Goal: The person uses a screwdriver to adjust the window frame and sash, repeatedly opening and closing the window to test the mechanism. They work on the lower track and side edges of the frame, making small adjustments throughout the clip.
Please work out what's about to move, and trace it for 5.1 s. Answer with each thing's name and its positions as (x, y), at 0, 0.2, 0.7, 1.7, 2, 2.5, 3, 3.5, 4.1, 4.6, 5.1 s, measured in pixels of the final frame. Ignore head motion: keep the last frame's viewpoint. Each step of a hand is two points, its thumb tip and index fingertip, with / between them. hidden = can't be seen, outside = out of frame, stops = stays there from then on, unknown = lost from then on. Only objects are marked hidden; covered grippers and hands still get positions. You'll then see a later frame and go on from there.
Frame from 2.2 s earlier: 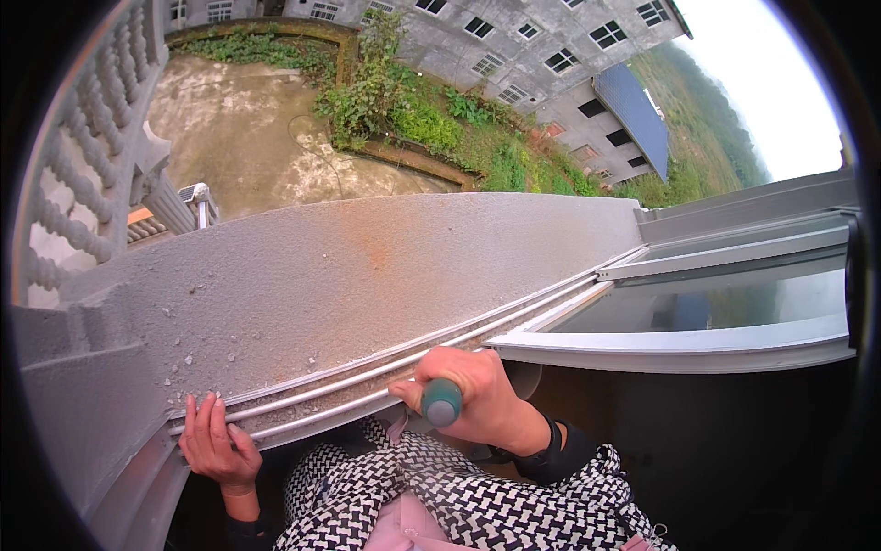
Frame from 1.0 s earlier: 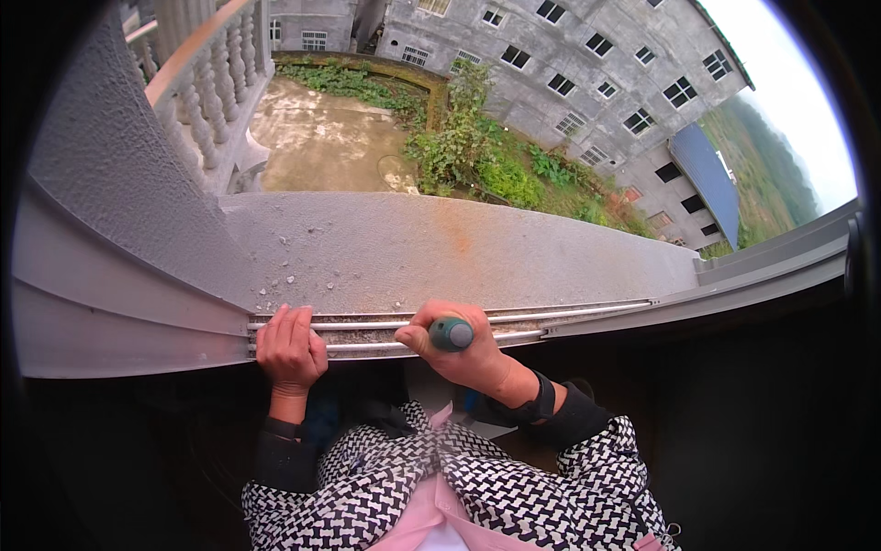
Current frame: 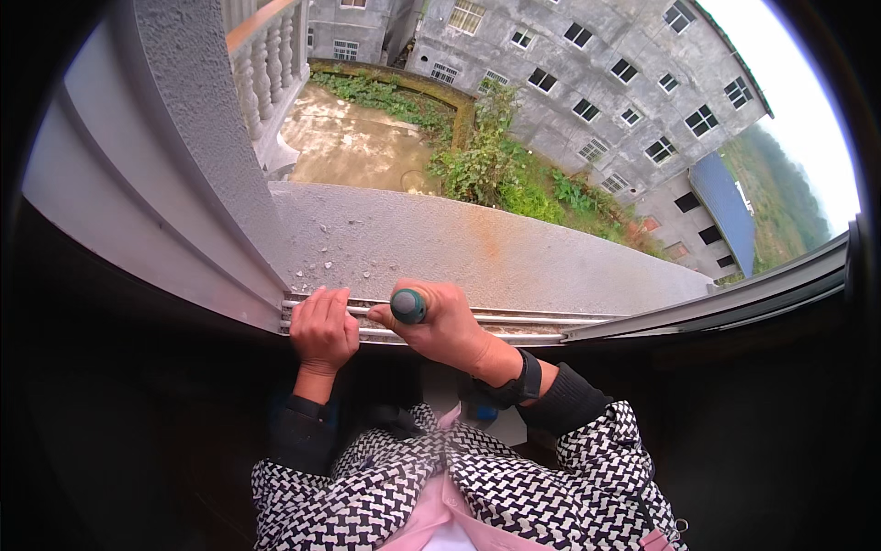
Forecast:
green-handled screwdriver: (407, 306) (459, 294) (432, 267) (512, 320) (439, 301) (462, 294) (552, 341) (532, 347) (516, 358) (521, 358) (384, 418)
left hand: (344, 315)/(343, 288) (345, 315)/(344, 288) (345, 313)/(345, 288) (346, 313)/(346, 289) (324, 333)/(329, 310) (329, 333)/(329, 313) (360, 316)/(350, 318) (380, 331)/(354, 326) (363, 325)/(359, 323) (386, 264)/(397, 210) (359, 421)/(360, 420)
right hand: (376, 311)/(402, 309) (406, 307)/(435, 311) (384, 278)/(406, 292) (479, 318)/(499, 325) (379, 304)/(399, 318) (414, 286)/(420, 298) (523, 323)/(523, 330) (503, 328)/(524, 330) (499, 341)/(516, 344) (502, 338)/(519, 342) (427, 365)/(396, 345)

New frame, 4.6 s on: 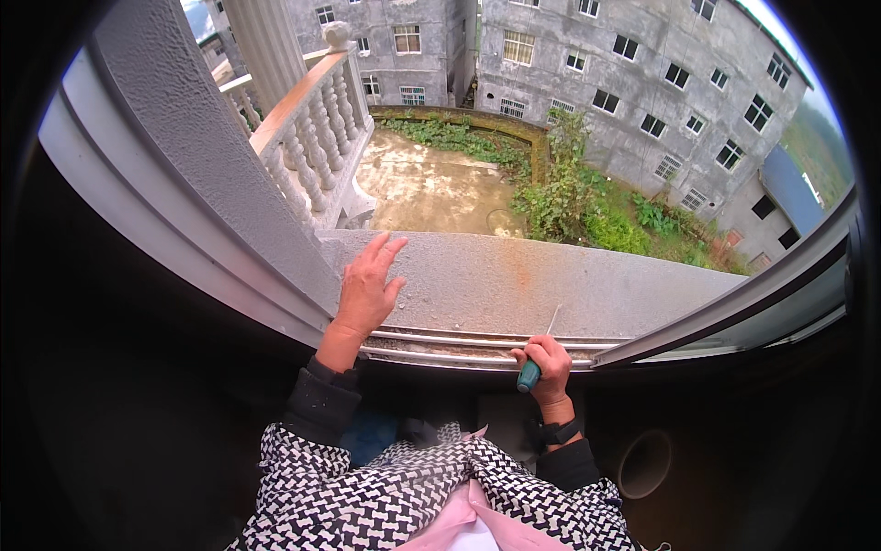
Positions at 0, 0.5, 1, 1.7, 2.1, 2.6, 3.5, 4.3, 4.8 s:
green-handled screwdriver: (531, 369) (401, 412) (369, 456) (365, 447) (363, 444) (373, 459) (370, 452) (373, 455) (376, 460)
left hand: (404, 285)/(406, 242) (379, 412)/(381, 411) (350, 460)/(353, 455) (344, 447)/(349, 445) (341, 446)/(346, 442) (353, 463)/(357, 460) (352, 453)/(354, 454) (353, 463)/(358, 456) (355, 464)/(359, 461)
right hand: (513, 350)/(528, 353) (439, 369)/(408, 348) (402, 345)/(351, 342) (398, 358)/(396, 349) (420, 269)/(411, 266) (369, 354)/(354, 354) (375, 358)/(354, 355) (415, 377)/(406, 376) (413, 376)/(402, 373)

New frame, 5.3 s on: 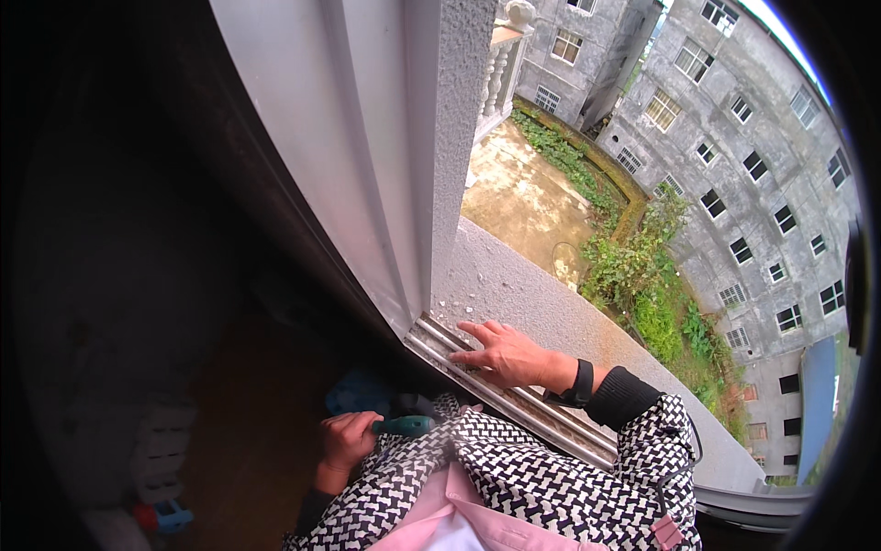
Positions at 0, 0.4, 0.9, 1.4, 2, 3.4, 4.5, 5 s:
green-handled screwdriver: (392, 426) (393, 425) (393, 428) (396, 425) (397, 429) hidden (374, 433) (376, 434)
left hand: (370, 420)/(376, 420) (369, 418)/(376, 419) (372, 420)/(376, 421) (377, 417)/(377, 417) (377, 420)/(381, 420) (356, 425)/(359, 424) (357, 434)/(363, 429) (358, 436)/(363, 431)
right hand: (481, 371)/(456, 358) (468, 372)/(463, 363) (539, 282)/(539, 265) (483, 375)/(467, 363) (572, 260)/(569, 238) (604, 295)/(609, 265) (535, 287)/(522, 267) (490, 388)/(473, 379)

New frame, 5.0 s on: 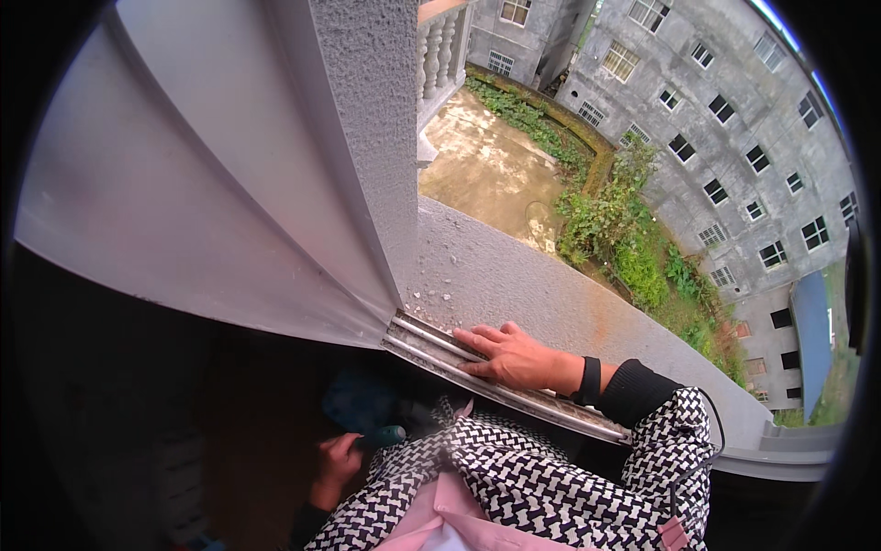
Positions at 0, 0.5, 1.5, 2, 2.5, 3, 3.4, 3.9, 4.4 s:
green-handled screwdriver: (374, 438) (374, 441) (566, 358) (499, 282) (518, 276) (515, 272) (481, 264) (500, 317) (469, 284)
left hand: (357, 443)/(360, 438) (354, 444)/(358, 440) (464, 373)/(463, 344) (442, 333)/(436, 291) (444, 331)/(432, 284) (444, 332)/(431, 285) (435, 357)/(432, 314) (430, 366)/(426, 325) (452, 360)/(437, 331)
right hand: (482, 374)/(462, 367) (496, 313)/(475, 300) (520, 357)/(525, 371) (458, 273)/(464, 296) (478, 254)/(481, 279) (470, 256)/(476, 283) (446, 259)/(455, 277) (457, 303)/(459, 314) (425, 275)/(436, 291)

